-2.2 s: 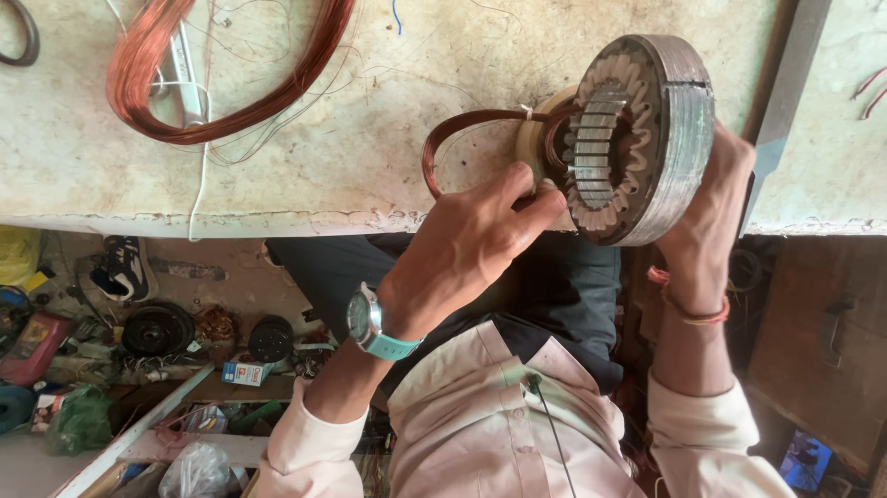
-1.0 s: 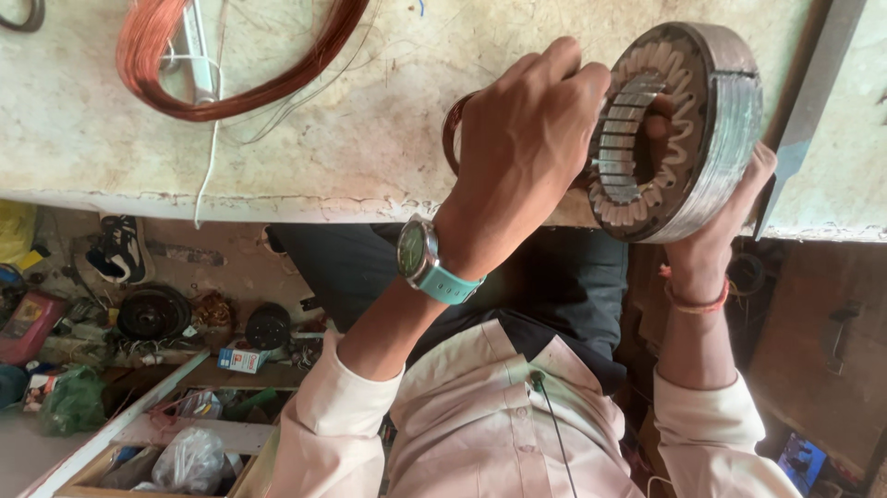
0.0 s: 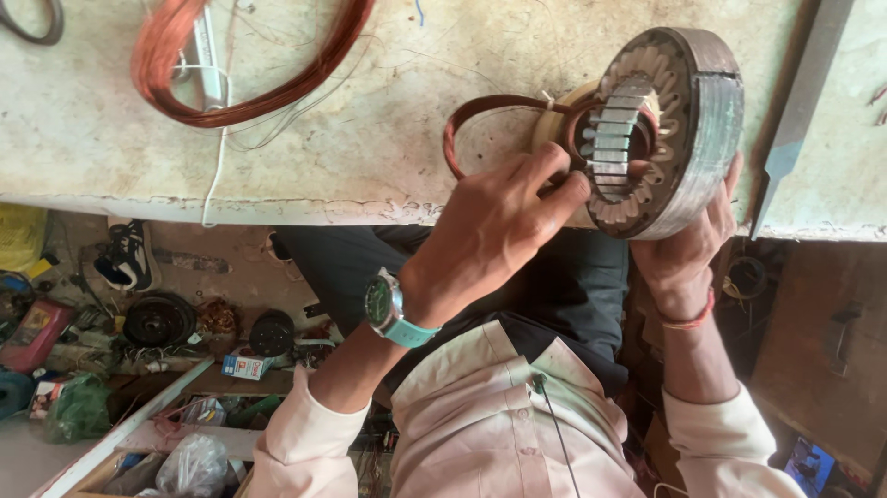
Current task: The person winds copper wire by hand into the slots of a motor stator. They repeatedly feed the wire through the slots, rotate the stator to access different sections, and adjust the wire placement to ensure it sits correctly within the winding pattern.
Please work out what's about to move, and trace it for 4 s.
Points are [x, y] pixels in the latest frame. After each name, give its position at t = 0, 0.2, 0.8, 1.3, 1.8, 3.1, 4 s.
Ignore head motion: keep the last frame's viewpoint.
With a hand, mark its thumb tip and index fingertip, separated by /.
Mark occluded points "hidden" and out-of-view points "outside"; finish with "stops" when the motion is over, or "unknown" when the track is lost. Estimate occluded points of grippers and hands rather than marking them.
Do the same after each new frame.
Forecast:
small tied copper wire coil: [507, 131] [505, 128] [519, 138] [535, 153] [528, 149] [522, 158] [532, 169]
left hand: [554, 199]/[572, 179] [542, 200]/[566, 179] [537, 208]/[481, 202] [535, 241]/[491, 207] [525, 202]/[466, 182] [464, 155]/[464, 136] [521, 166]/[530, 110]
right hand: [634, 181]/[653, 162] [613, 198]/[632, 164] [617, 232]/[649, 146] [618, 212]/[604, 176] [617, 216]/[595, 179] [609, 230]/[608, 177] [607, 231]/[599, 177]

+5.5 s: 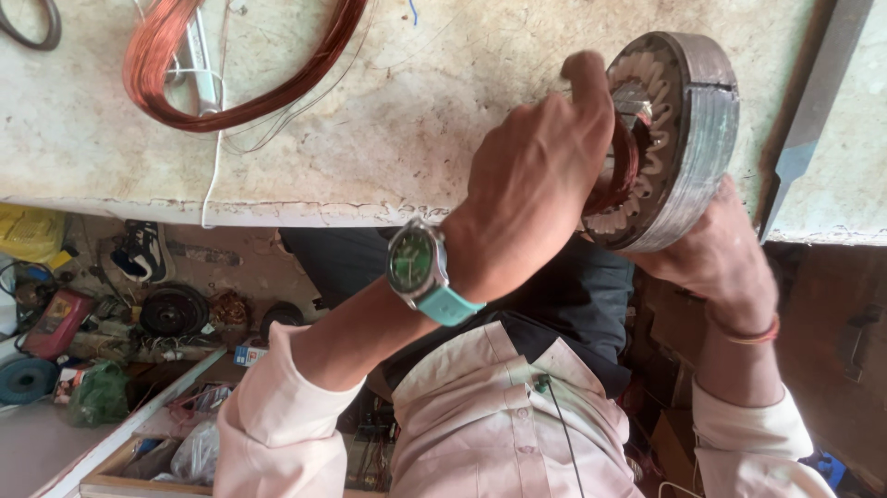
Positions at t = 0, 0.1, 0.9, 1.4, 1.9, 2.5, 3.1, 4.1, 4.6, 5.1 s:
small tied copper wire coil: [624, 159] [610, 154] [604, 129] [616, 131] [613, 131] [608, 133] [613, 133] [613, 132] [611, 136] [595, 143]
left hand: [590, 120]/[576, 96] [585, 127]/[573, 80] [563, 97]/[564, 44] [583, 140]/[563, 73] [584, 139]/[606, 86] [556, 131]/[550, 79] [538, 139]/[568, 131] [550, 155]/[560, 152] [586, 152]/[582, 148] [537, 172]/[582, 157]
right hand: [591, 231]/[603, 182] [602, 229]/[606, 175] [688, 166]/[632, 104] [695, 133]/[683, 111] [699, 116]/[675, 96] [699, 131]/[681, 102] [706, 124]/[675, 109] [631, 186]/[654, 143] [620, 182]/[638, 150] [624, 194]/[642, 148]

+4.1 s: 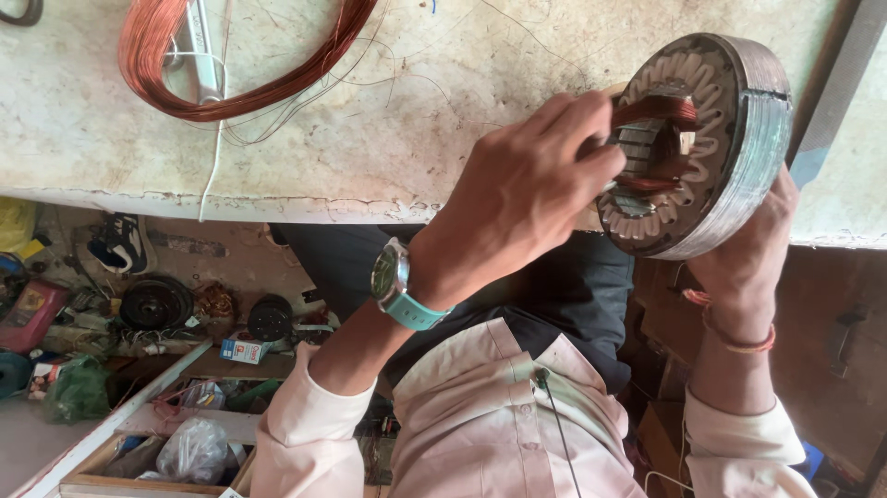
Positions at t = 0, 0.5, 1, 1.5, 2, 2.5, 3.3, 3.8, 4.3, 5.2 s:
small tied copper wire coil: [651, 141] [650, 145] [633, 152] [658, 154] [665, 152] [662, 153] [662, 154] [663, 153] [663, 149] [658, 144]
left hand: [585, 163]/[597, 161] [623, 161]/[621, 158] [570, 179]/[621, 167] [588, 165]/[601, 154] [604, 171]/[603, 166] [637, 169]/[619, 165] [590, 169]/[600, 164] [610, 163]/[586, 179] [616, 163]/[587, 186] [602, 167]/[580, 189]
right hand: [664, 196]/[691, 153] [656, 192]/[677, 160] [660, 205]/[682, 159] [670, 203]/[691, 163] [677, 209]/[688, 174] [666, 202]/[690, 165] [674, 199]/[692, 163] [671, 203]/[691, 166] [671, 204]/[692, 160] [667, 200]/[685, 163]

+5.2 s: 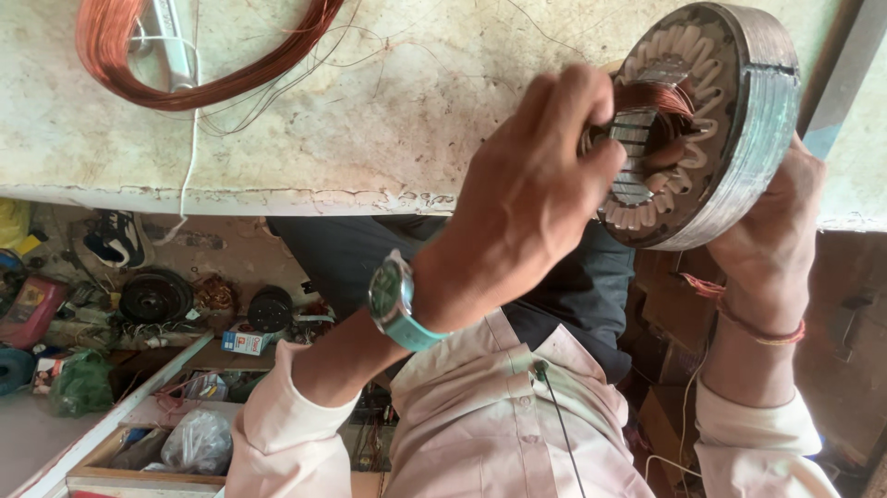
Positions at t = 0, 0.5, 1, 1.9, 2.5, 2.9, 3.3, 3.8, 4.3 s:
round steel motor stator: [700, 126] [696, 126] [689, 136] [685, 131] [680, 131] [681, 130] [693, 127] [700, 130] [705, 136]
small tied copper wire coil: [650, 122] [635, 125] [628, 130] [623, 126] [620, 126] [622, 123] [637, 122] [646, 124] [651, 127]
small white insulation strip: hidden hidden hidden hidden hidden hidden [595, 158] [572, 160] [590, 166]
left hand: [591, 148]/[568, 171] [574, 164]/[575, 154] [564, 174]/[590, 163] outside unknown
right hand: [659, 182]/[678, 142] [666, 189]/[697, 138] [669, 185]/[699, 148] [735, 186]/[718, 142] [748, 180]/[718, 128] [740, 177]/[711, 141] [731, 149]/[715, 125] [727, 153]/[757, 114] [739, 153]/[781, 122]

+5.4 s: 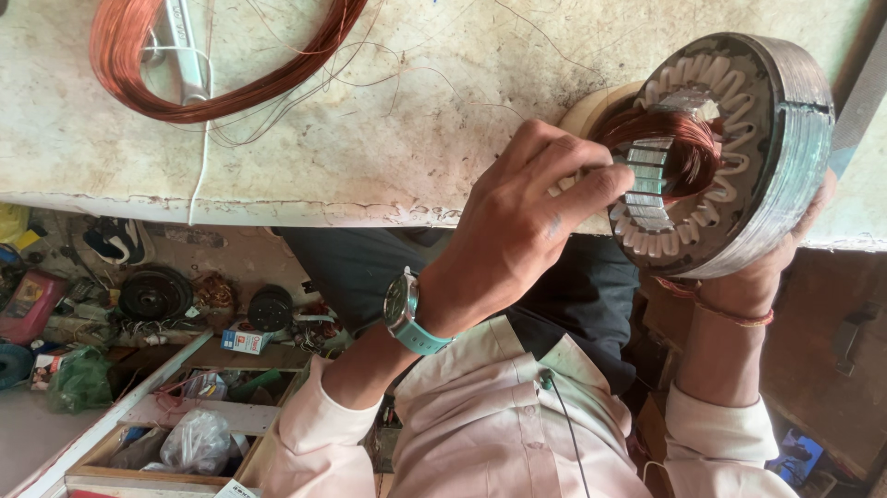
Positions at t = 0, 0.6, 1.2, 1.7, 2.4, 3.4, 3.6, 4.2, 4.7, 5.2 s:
round steel motor stator: [722, 155] [724, 160] [728, 159] [736, 156] [741, 155] [727, 158] [722, 163] [648, 183] [639, 183] [714, 156]
small tied copper wire coil: [665, 145] [666, 147] [665, 146] [668, 144] [672, 145] [659, 145] [654, 146] [589, 151] [586, 152] [676, 140]
small white insulation strip: [589, 177] [608, 175] [610, 193] [609, 189] hidden [612, 194] [615, 195] hidden hidden hidden
left hand: [568, 196]/[625, 175] [572, 202]/[624, 176] [563, 194]/[618, 168] [578, 191]/[608, 169] [621, 187]/[626, 193] [591, 194]/[605, 179] [590, 205]/[613, 188] [562, 227]/[616, 194] [564, 221]/[603, 195] [634, 158]/[632, 114]
right hand: [787, 176]/[804, 131] [811, 185]/[798, 129] [783, 175]/[765, 127] [730, 168]/[712, 123] [783, 157]/[737, 112] [729, 173]/[699, 123] [743, 192]/[723, 136] [650, 216]/[665, 215] [652, 212]/[663, 220] [709, 213]/[759, 141]

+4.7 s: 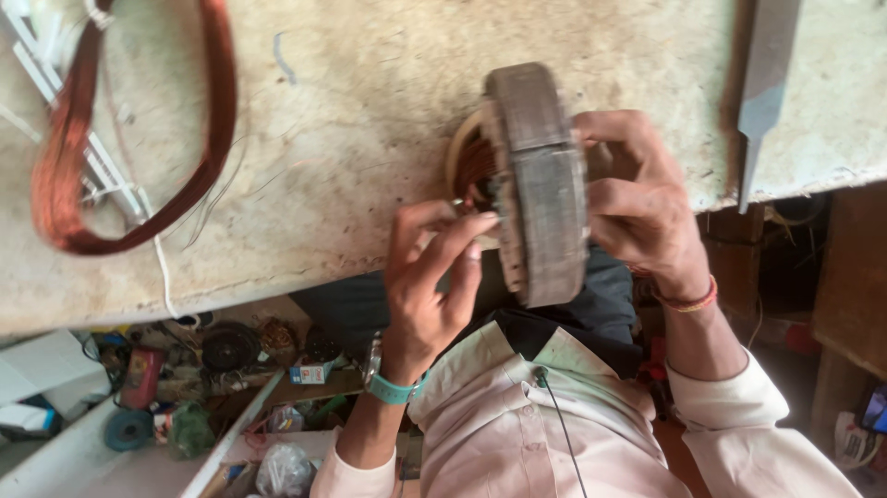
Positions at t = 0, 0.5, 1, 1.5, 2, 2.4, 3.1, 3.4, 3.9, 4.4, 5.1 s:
round steel motor stator: [536, 184] [601, 139] [632, 115] [622, 117] [594, 136] [622, 125] [604, 118] [616, 115] [592, 132] [634, 108] [643, 107]
small tied copper wire coil: [475, 169] [542, 142] [580, 109] [558, 102] [550, 122] [578, 107] [577, 93] [588, 87] hidden hidden hidden
left hand: [470, 241]/[487, 214] [499, 175]/[467, 142] [523, 128]/[506, 98] [490, 105]/[481, 78] [453, 78]/[502, 57] [488, 98]/[515, 24] [542, 111]/[552, 73] [543, 142]/[555, 113] [504, 95]/[536, 71] [523, 81]/[547, 23] [523, 104]/[550, 72]
right hand: [560, 208]/[568, 216] [607, 201]/[645, 111] [624, 149]/[658, 77] [626, 152]/[660, 86] [598, 154]/[589, 76] [643, 119]/[614, 51] [592, 151]/[612, 83] [617, 168]/[625, 93] [593, 166]/[590, 85] [670, 143]/[649, 84] [650, 126]/[650, 66]

